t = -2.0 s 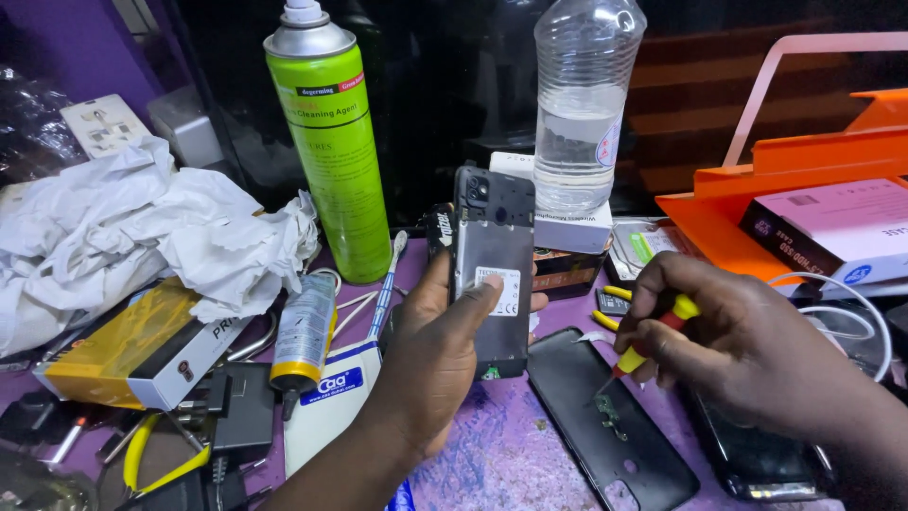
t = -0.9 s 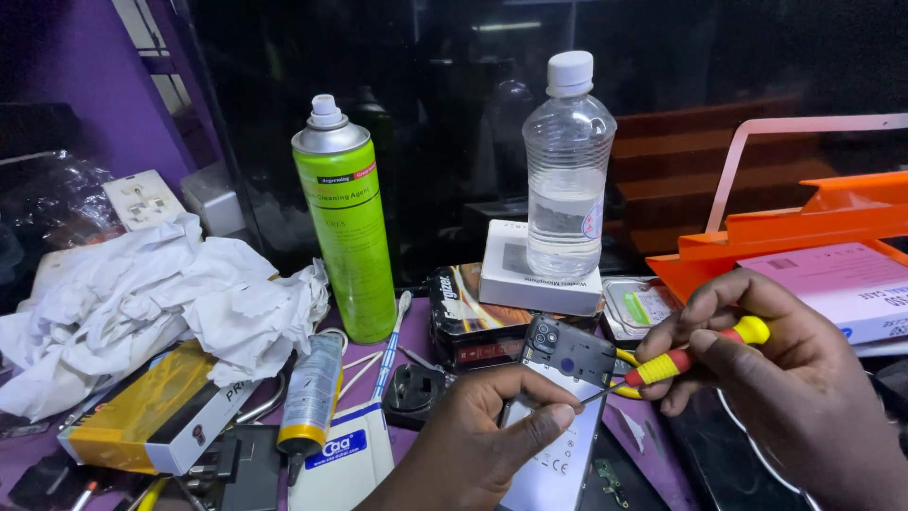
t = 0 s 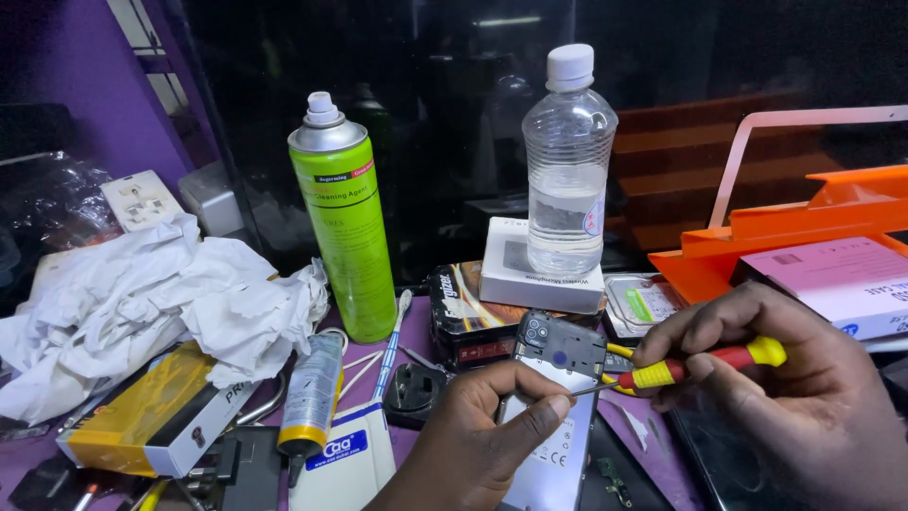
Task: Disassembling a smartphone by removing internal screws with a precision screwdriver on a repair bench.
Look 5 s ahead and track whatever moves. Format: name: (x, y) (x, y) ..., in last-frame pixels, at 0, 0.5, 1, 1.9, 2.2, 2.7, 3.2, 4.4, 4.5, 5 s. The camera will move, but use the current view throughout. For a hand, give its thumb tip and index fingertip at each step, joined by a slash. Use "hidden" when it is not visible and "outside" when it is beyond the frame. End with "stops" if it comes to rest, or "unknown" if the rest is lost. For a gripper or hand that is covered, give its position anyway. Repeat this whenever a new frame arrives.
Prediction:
black smartphone without back cover: (550, 423) (552, 423) (518, 422) (533, 442) (533, 445) (516, 439) (483, 417) (463, 416) (464, 417) (470, 413)
red and yellow precision screwdriver: (684, 370) (691, 362) (706, 332) (650, 390) (649, 394) (627, 390) (588, 339) (571, 349) (578, 340) (584, 349)
left hand: (570, 399)/(568, 403) (572, 412)/(575, 385) (528, 352)/(530, 337) (544, 370)/(561, 347) (544, 378)/(561, 350) (527, 355)/(547, 323) (490, 340)/(499, 292) (476, 345)/(485, 295) stops
right hand: (692, 357)/(689, 355) (712, 346)/(705, 335) (706, 343)/(722, 322) (643, 418)/(654, 383) (641, 423)/(649, 385) (613, 406)/(626, 379) (608, 339)/(612, 355) (596, 340)/(609, 407) (600, 333)/(607, 356) (601, 326)/(623, 385)

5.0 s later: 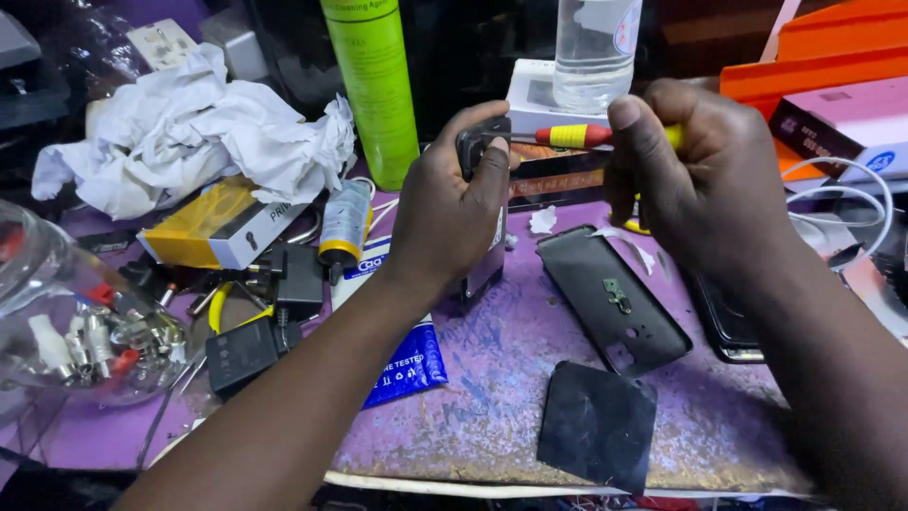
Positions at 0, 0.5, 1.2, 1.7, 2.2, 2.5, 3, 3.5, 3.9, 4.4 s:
black smartphone without back cover: (488, 220) (485, 228) (493, 222) (493, 213) (502, 213) (504, 210) (492, 235) (511, 254) stops
red and yellow precision screwdriver: (597, 136) (599, 139) (614, 136) (624, 124) (769, 292) (742, 301) (703, 153) (634, 140) (643, 136) (644, 136)
left hand: (500, 144)/(508, 105) (498, 145)/(508, 108) (512, 148)/(519, 108) (519, 151)/(528, 107) (535, 172)/(535, 158) (538, 176)/(538, 158) (521, 164)/(534, 140) (548, 189)/(553, 173) (550, 190)/(553, 182) (545, 186)/(549, 185)
right hand: (615, 105)/(632, 172) (614, 122)/(632, 171) (632, 118)/(648, 158) (637, 114)/(639, 136) (774, 287)/(795, 269) (739, 297)/(760, 280) (709, 144)/(721, 119) (644, 138)/(650, 113) (653, 132)/(658, 109) (651, 132)/(663, 112)

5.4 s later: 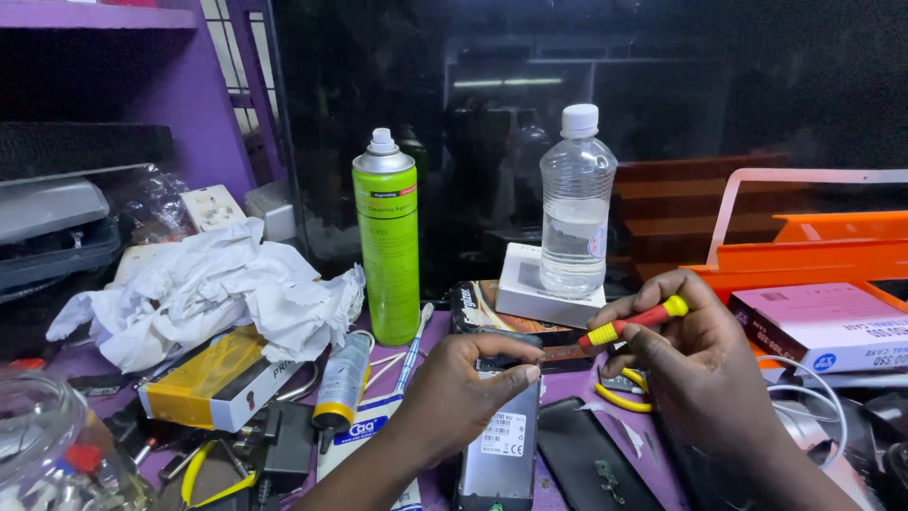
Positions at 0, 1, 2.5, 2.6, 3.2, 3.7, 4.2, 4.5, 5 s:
black smartphone without back cover: (501, 426) (495, 423) (497, 429) (494, 430) (489, 434) (491, 442) stops
red and yellow precision screwdriver: (620, 329) (617, 330) (605, 336) (601, 344) (600, 353) stops
left hand: (537, 369)/(541, 358) (523, 369)/(513, 339) (522, 372)/(511, 343) (517, 376)/(508, 347) (515, 384)/(507, 354) (515, 391)/(514, 362) stops
right hand: (627, 327)/(639, 311) (611, 350)/(642, 328) (601, 349)/(618, 336) (599, 353)/(634, 355) (604, 345)/(631, 367) (604, 341)/(614, 376) (604, 342)/(607, 380) (606, 338)/(610, 375) (602, 345)/(606, 363)

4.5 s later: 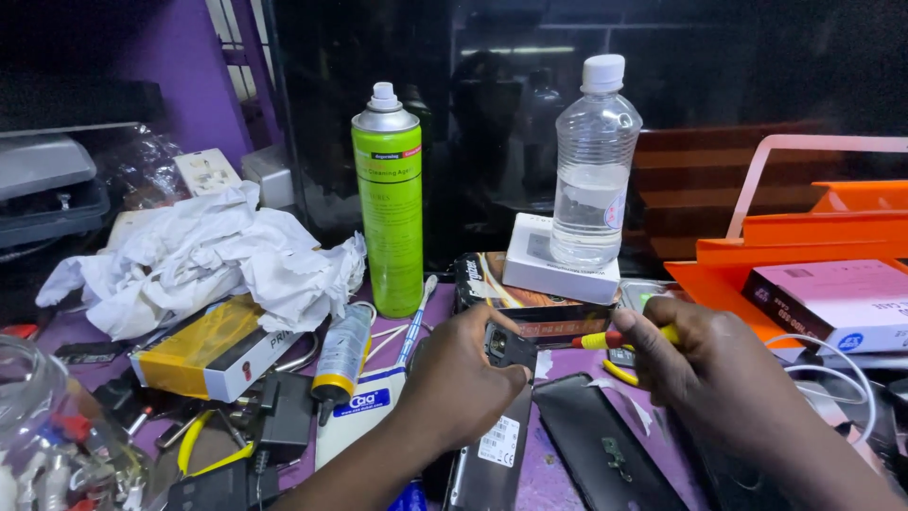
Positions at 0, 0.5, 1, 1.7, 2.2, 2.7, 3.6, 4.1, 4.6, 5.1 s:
black smartphone without back cover: (494, 423) (495, 427) (492, 427) (494, 432) (481, 396) (495, 378) (506, 401) stops
red and yellow precision screwdriver: (613, 339) (612, 338) (609, 337) (616, 338) (708, 366) (765, 439) (649, 300) (633, 315) stops
left hand: (520, 374)/(520, 344) (523, 376)/(516, 346) (521, 379)/(516, 347) (525, 379)/(518, 348) (509, 339)/(490, 311) (540, 334)/(527, 305) (541, 369)/(557, 334) (545, 361)/(555, 345) (548, 371)/(551, 351) (549, 357)/(552, 356)
right hand: (619, 318)/(620, 356) (614, 325)/(618, 343) (613, 327)/(619, 339) (609, 328)/(621, 342) (709, 353)/(714, 334) (746, 428)/(765, 409) (644, 281)/(659, 267) (633, 298)/(640, 279) stops

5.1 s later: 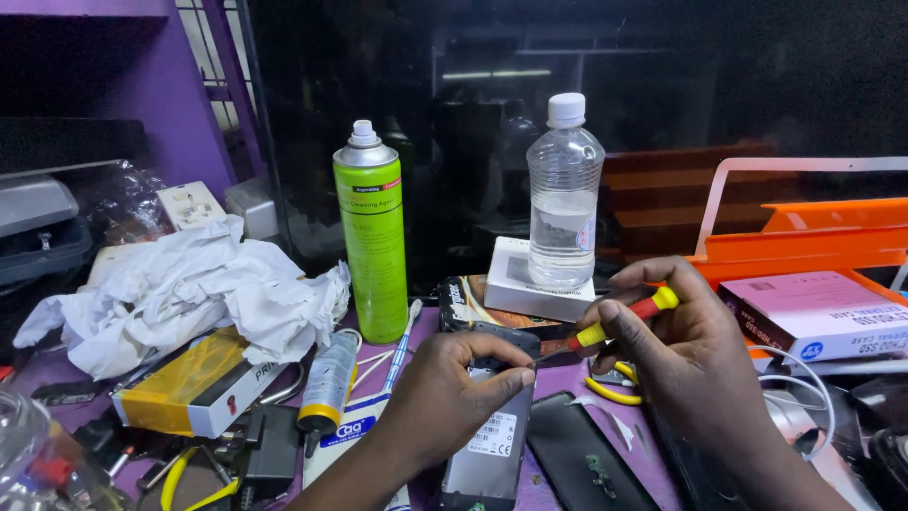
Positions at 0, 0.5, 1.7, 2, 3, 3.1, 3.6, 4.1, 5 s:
red and yellow precision screwdriver: (610, 328) (608, 330) (602, 328) (599, 329) (584, 341) (586, 343) stops
left hand: (531, 372)/(534, 370) (529, 372)/(530, 372) (524, 377)/(508, 298) (525, 378)/(509, 300) (505, 366)/(493, 276) (505, 371)/(491, 276) (508, 380)/(491, 280) (499, 376)/(488, 282) (499, 382)/(489, 289)
right hand: (608, 311)/(615, 290) (606, 313)/(614, 292) (589, 337)/(604, 306) (585, 339)/(602, 306) (593, 338)/(601, 340) (594, 327)/(613, 373) (595, 331)/(600, 365) (592, 328)/(594, 365) (581, 347)/(605, 364)

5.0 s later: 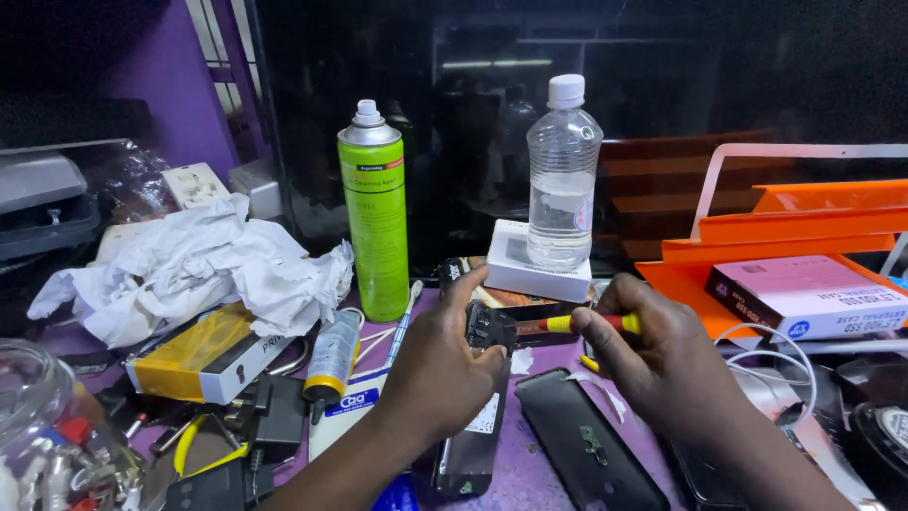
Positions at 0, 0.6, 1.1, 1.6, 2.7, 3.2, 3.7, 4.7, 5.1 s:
black smartphone without back cover: (477, 399) (477, 371) (487, 371) (486, 368) (491, 381) (490, 384) (489, 383) (486, 382) (479, 375)
red and yellow precision screwdriver: (579, 324) (660, 321) (681, 465) (682, 447) (612, 299) (610, 300) (610, 301) (611, 299) (602, 305)
left hand: (497, 354)/(488, 266) (504, 335)/(495, 269) (522, 350)/(517, 306) (513, 364)/(522, 302) (532, 351)/(539, 328) (530, 342)/(534, 339) (526, 340)/(536, 329) (521, 352)/(541, 305) (508, 356)/(503, 321)
right hand: (577, 321)/(599, 338) (663, 326)/(670, 318) (681, 459)/(689, 427) (687, 446)/(689, 411) (617, 292)/(620, 259) (615, 295)/(616, 259) (613, 298)/(615, 265) (614, 297)/(618, 264) (592, 325)/(614, 296)

